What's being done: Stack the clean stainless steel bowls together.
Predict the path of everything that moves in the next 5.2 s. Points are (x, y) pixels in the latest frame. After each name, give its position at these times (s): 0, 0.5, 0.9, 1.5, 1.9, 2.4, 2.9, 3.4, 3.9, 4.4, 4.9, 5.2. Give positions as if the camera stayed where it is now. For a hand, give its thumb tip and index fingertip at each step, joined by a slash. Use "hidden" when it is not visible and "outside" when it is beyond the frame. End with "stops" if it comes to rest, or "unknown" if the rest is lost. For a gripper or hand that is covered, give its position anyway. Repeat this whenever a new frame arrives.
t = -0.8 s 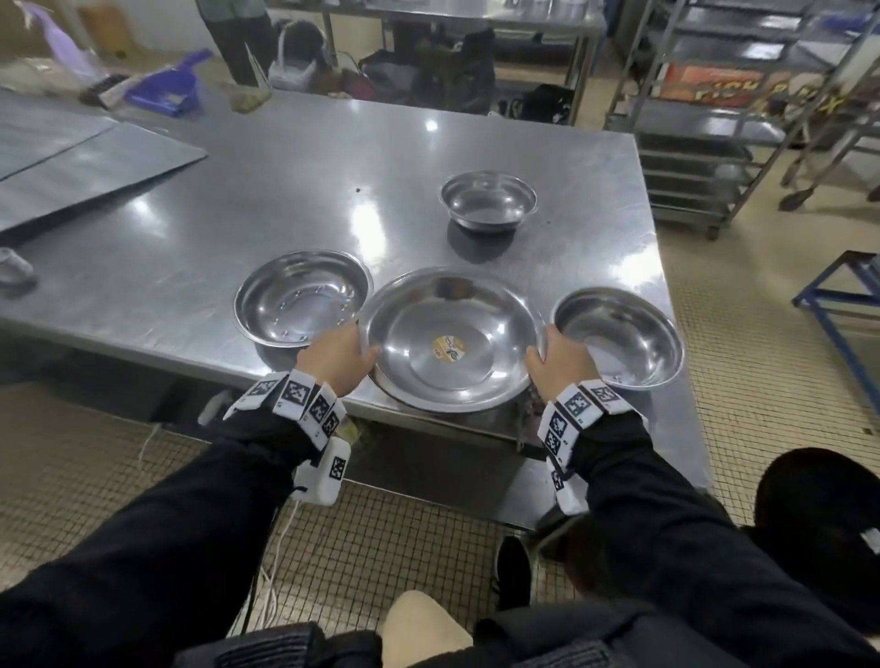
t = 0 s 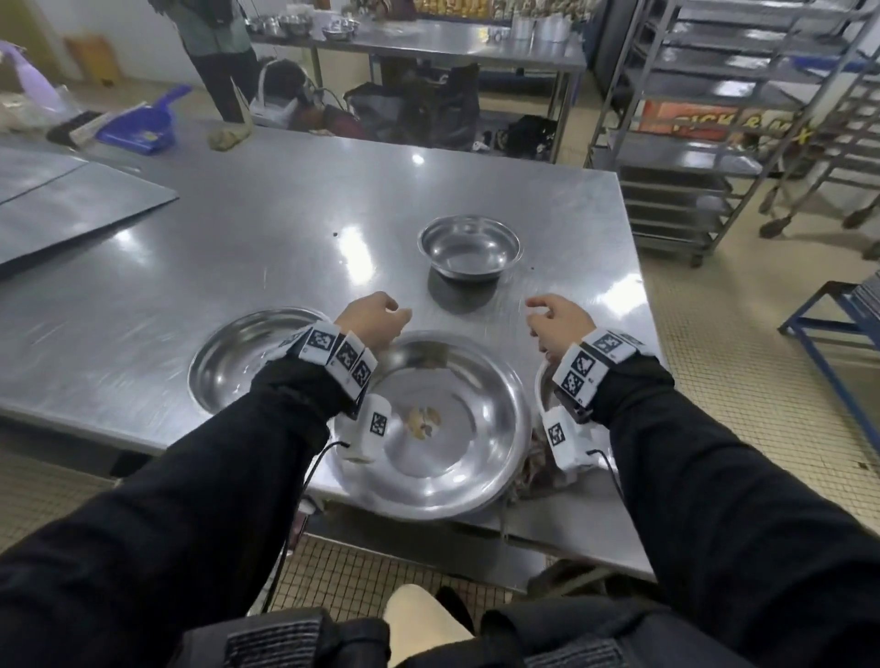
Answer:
medium-large steel bowl: (469, 248) (469, 248) (472, 245) (487, 231) (462, 323) (426, 416) (419, 422) stops
medium steel bowl: (254, 359) (254, 359) (254, 359) (254, 359) (254, 359) (254, 359) (254, 359) (254, 359) (273, 368) (300, 290) (417, 365) (418, 406)
left hand: (408, 309)/(396, 312) (434, 247)/(422, 259) (443, 262)/(434, 269) (436, 251)/(433, 256) (389, 344)/(377, 328) (357, 443)/(339, 408) (311, 408)/(290, 391) (214, 401)/(165, 405) (225, 416)/(215, 427) (232, 331)/(228, 335) (335, 384)/(325, 374) (340, 418)/(327, 404)
right hand: (531, 314)/(527, 300) (515, 254)/(524, 254) (504, 260)/(518, 260) (537, 257)/(541, 251) (527, 358)/(533, 350) (500, 435)/(513, 413) (463, 379)/(459, 356) (333, 314)/(328, 298) (331, 345)/(331, 337) (370, 276)/(365, 249) (497, 362)/(497, 344) (498, 407)/(498, 405)

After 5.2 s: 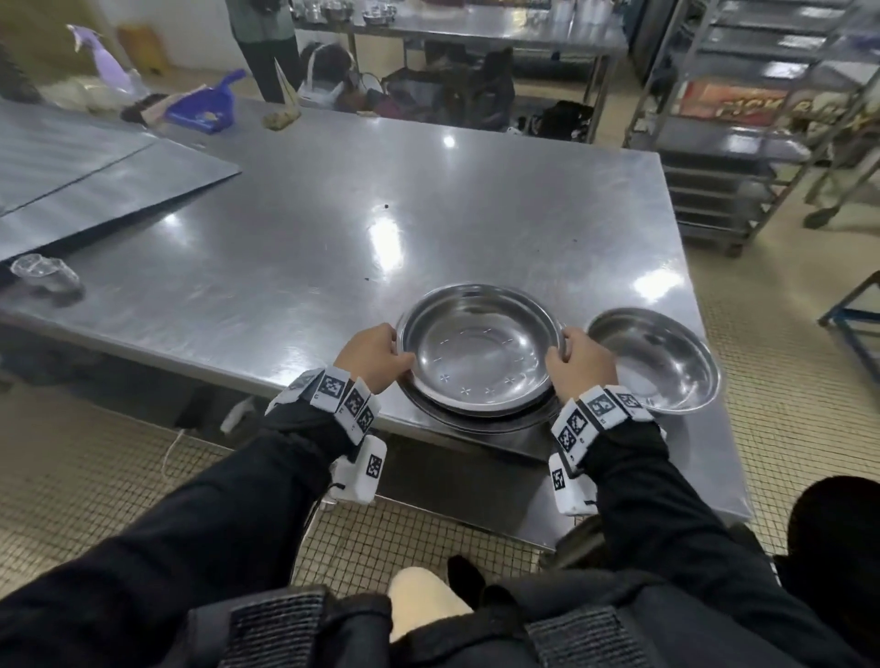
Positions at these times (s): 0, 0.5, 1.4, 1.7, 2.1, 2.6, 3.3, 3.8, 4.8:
large steel bowl with sticker: (478, 413) (478, 413) (478, 413) (478, 413) (478, 413) (478, 413) (478, 365) (443, 447) (475, 565)
medium-large steel bowl: (478, 399) (478, 399) (478, 399) (478, 399) (478, 399) (478, 399) (478, 362) (443, 444) (475, 560)
medium steel bowl: (480, 347) (481, 356) (492, 362) (492, 362) (492, 362) (492, 362) (478, 361) (446, 446) (476, 562)
small steel bowl: (653, 359) (653, 359) (654, 360) (657, 365) (641, 325) (488, 332) (479, 365) (444, 442) (475, 562)
left hand: (411, 354)/(398, 343) (415, 347)/(401, 339) (621, 387)/(604, 395) (638, 393)/(624, 394) (584, 331)/(569, 321) (429, 336)/(418, 333) (419, 387)/(393, 365) (375, 473)/(322, 453) (436, 579)/(397, 567)
right hand: (554, 349)/(553, 348) (561, 357)/(564, 356) (708, 372)/(715, 364) (716, 379)/(710, 368) (708, 350)/(700, 342) (550, 342)/(552, 332) (536, 389)/(562, 373) (517, 456)/(540, 444) (512, 576)/(531, 552)

